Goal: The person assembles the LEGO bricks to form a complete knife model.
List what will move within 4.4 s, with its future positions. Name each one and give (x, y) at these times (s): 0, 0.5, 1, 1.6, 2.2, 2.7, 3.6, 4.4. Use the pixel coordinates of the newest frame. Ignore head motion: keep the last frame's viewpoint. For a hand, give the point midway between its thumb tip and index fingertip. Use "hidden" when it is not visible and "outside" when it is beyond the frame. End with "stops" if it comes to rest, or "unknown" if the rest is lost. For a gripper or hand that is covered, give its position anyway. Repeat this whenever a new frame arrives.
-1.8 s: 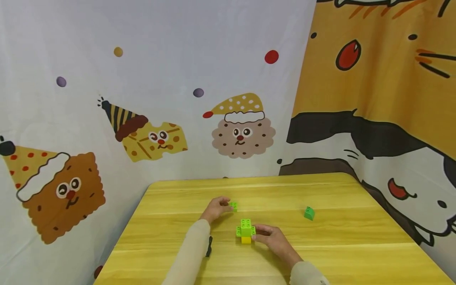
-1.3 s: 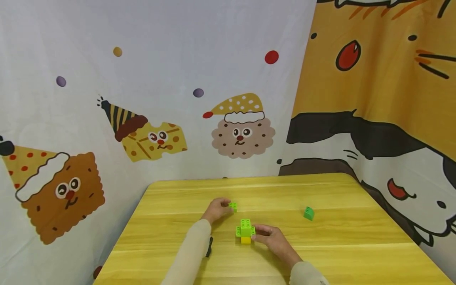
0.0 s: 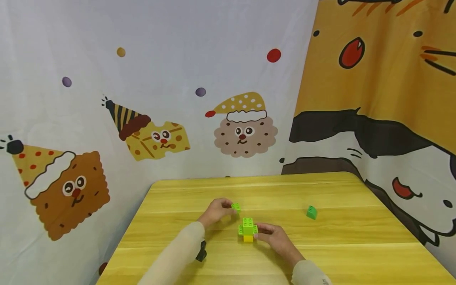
lime green square brick: (236, 207) (236, 206) (239, 204) (242, 205) (243, 207) (245, 210) (247, 217) (247, 218)
left hand: (236, 210) (237, 207) (239, 205) (242, 206) (244, 208) (245, 211) (247, 219) (248, 219)

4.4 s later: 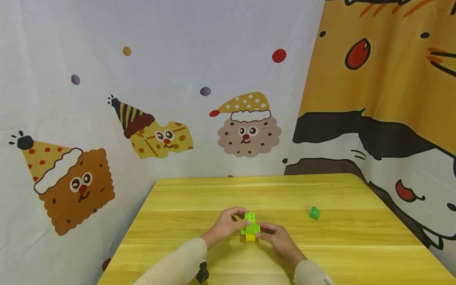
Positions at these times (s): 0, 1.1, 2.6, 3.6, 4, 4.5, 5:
left hand: (251, 219) (252, 219) (249, 220) (246, 231) stops
right hand: (257, 231) (257, 230) (257, 230) (258, 230) (261, 227) (271, 215) (294, 200)

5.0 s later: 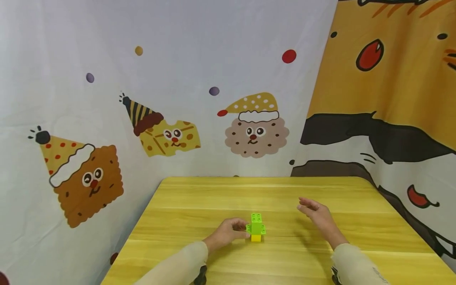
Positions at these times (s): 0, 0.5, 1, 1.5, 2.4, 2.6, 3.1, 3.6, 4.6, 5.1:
dark green sloped brick: (321, 216) (321, 216) (321, 216) (321, 214) (300, 207) (291, 206) (270, 203) (262, 204) (257, 212) (257, 213)
right hand: (301, 202) (324, 202) (326, 210) (325, 215) (303, 208) (294, 207) (272, 204) (264, 205) (258, 214) (258, 214)

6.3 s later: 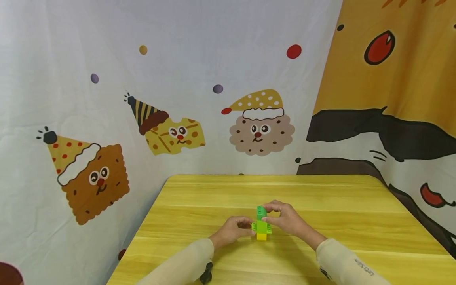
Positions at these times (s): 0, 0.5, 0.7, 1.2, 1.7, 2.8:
lime green square brick: (261, 222) (261, 222) (261, 222) (261, 222) (258, 222) (255, 209)
dark green sloped brick: (261, 213) (261, 213) (261, 213) (262, 213) (261, 212) (256, 200)
lime green square brick: (261, 227) (261, 227) (261, 227) (261, 227) (260, 226) (258, 216)
left hand: (256, 229) (256, 229) (256, 229) (256, 229) (255, 228) (253, 217)

